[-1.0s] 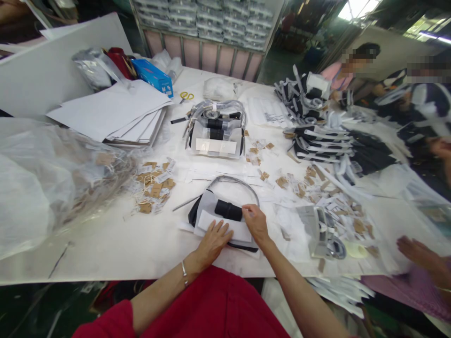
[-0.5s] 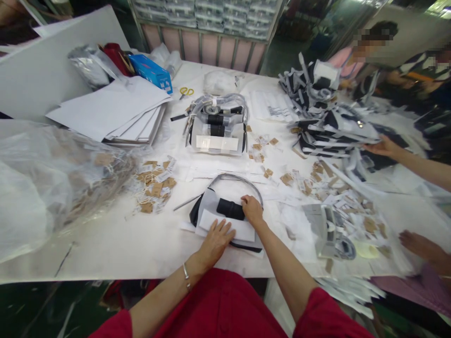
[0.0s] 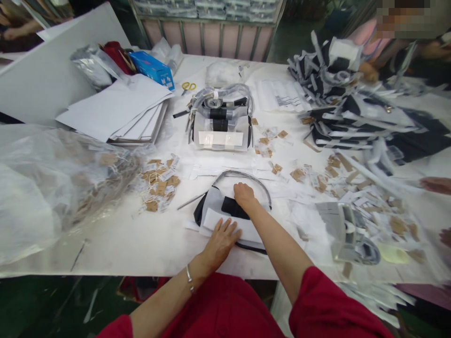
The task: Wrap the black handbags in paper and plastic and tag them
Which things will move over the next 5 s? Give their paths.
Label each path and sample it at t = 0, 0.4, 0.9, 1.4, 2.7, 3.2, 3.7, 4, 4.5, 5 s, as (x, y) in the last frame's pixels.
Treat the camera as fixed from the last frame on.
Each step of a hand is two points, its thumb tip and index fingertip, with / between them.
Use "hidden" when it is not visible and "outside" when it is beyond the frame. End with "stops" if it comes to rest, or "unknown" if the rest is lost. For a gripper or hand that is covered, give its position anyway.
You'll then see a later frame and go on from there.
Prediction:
translucent wrapping strip: (238, 186) (245, 188) (250, 196) (254, 196) (247, 214) (248, 217) (241, 266) (241, 270) (246, 233) (247, 226)
left hand: (232, 237)/(240, 232) (233, 238)/(241, 232) (233, 237)/(241, 232) (233, 237)/(241, 232) (232, 237)/(241, 226) (234, 242)/(245, 239) (231, 242)/(245, 241) (231, 243)/(245, 242) (244, 243)/(245, 243) (239, 243)/(245, 244)
right hand: (237, 192)/(233, 190) (243, 190)/(244, 190) (245, 204)/(251, 194) (258, 199)/(258, 191) (245, 239)/(236, 234) (246, 254)/(239, 253) (235, 279)/(236, 279) (236, 285)/(236, 295) (249, 237)/(247, 240) (246, 240)/(245, 243)

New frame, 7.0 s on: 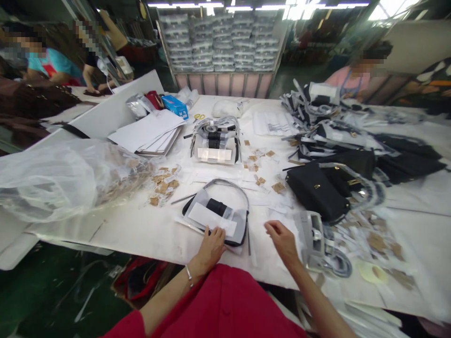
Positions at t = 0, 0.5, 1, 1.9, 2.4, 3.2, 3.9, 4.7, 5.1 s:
black handbag with paper padding: (215, 216) (215, 215) (214, 214) (213, 216) (213, 216) (214, 216) (206, 212) (212, 214) (212, 215)
left hand: (225, 247)/(226, 232) (220, 241)/(226, 229) (222, 242)/(226, 229) (222, 240)/(227, 229) (226, 241)/(229, 230) (224, 241)/(229, 230) (183, 219)/(188, 216) (191, 212)/(196, 204) (199, 200)/(197, 194)
right hand: (266, 224)/(266, 227) (327, 252)/(323, 253) (338, 266)/(339, 271) (227, 233)/(232, 236) (226, 229)/(227, 225) (224, 211)/(225, 199) (207, 220)/(205, 218) (197, 226)/(201, 212) (191, 228)/(201, 212)

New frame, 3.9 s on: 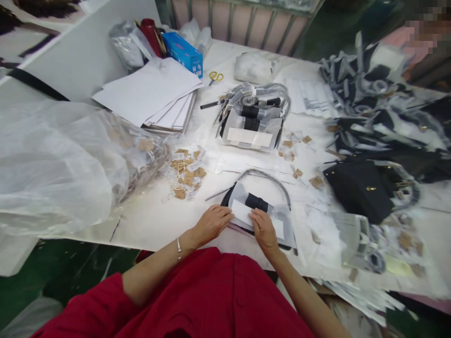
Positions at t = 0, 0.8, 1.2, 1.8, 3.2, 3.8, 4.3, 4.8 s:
left hand: (230, 222)/(235, 217) (233, 210)/(239, 201) (238, 195)/(232, 186) (238, 191)/(238, 188) (229, 223)/(237, 222) (232, 218)/(238, 218) (226, 219)/(219, 208) unknown
right hand: (255, 220)/(249, 216) (241, 225)/(245, 210) (236, 227)/(246, 210) (238, 224)/(245, 209) (235, 225)/(241, 211) (235, 223)/(241, 211) (243, 225)/(241, 212) (243, 223)/(240, 211)

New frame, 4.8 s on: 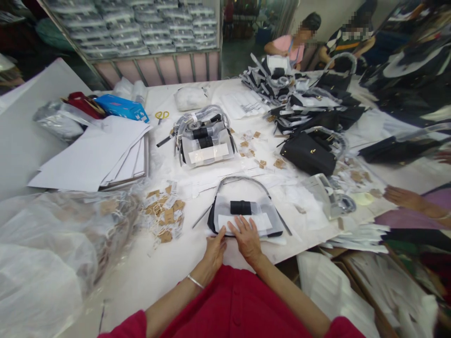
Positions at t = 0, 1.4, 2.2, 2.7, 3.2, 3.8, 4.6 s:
black handbag with paper padding: (244, 216) (219, 213) (189, 221) (179, 239) (168, 259) (225, 215) (256, 209)
translucent wrapping strip: (256, 213) (229, 208) (197, 212) (188, 229) (177, 247) (234, 207) (270, 207)
translucent wrapping strip: hidden (286, 194) (280, 194) (245, 188) (247, 203) (254, 244) (249, 201)
right hand: (235, 233)/(228, 223) (283, 201)/(283, 202) (286, 199)/(286, 202) (248, 190)/(248, 190) (257, 207)/(252, 207) (270, 257)/(260, 252) (252, 199)/(251, 201)

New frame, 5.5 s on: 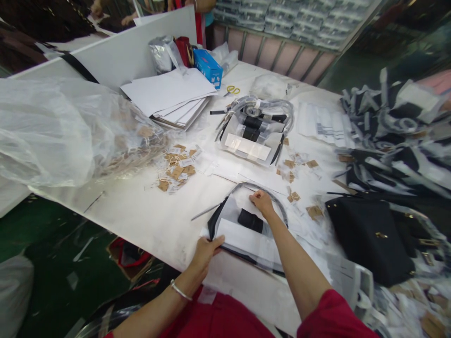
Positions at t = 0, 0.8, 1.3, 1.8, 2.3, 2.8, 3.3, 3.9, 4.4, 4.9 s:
translucent wrapping strip: (247, 197) (241, 196) (239, 197) (236, 209) (238, 220) stops
left hand: (225, 236)/(221, 235) (221, 236)/(217, 236) (220, 236)/(215, 236) (220, 235)/(216, 235) (224, 232)/(221, 233) (225, 231)/(218, 238) (217, 245)/(207, 244) (222, 238)/(221, 240) (220, 242)/(231, 238) (220, 242)/(228, 241)
right hand: (250, 197)/(252, 199) (246, 195)/(249, 194) (243, 194)/(247, 197) (240, 214)/(244, 201) (229, 238)/(224, 235) (227, 240)/(226, 231) (226, 243)/(222, 235) (225, 243)/(222, 236) (230, 248)/(226, 240) (232, 231)/(237, 235)

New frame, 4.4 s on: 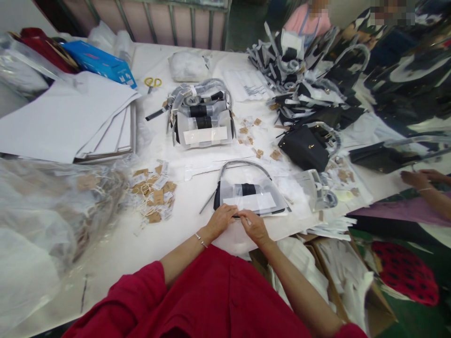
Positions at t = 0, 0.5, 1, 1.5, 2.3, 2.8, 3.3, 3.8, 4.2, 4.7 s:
translucent wrapping strip: (237, 194) (238, 196) (237, 198) (238, 199) (232, 182) (240, 209) (240, 209) (239, 198) stops
right hand: (244, 217)/(238, 215) (237, 206)/(242, 206) (236, 212)/(243, 217) (239, 209)/(245, 216) (242, 165)/(247, 169) (239, 220)/(243, 228) (245, 225)/(246, 225) (241, 219)/(240, 217) (248, 216)/(245, 209) (246, 244)/(251, 244)

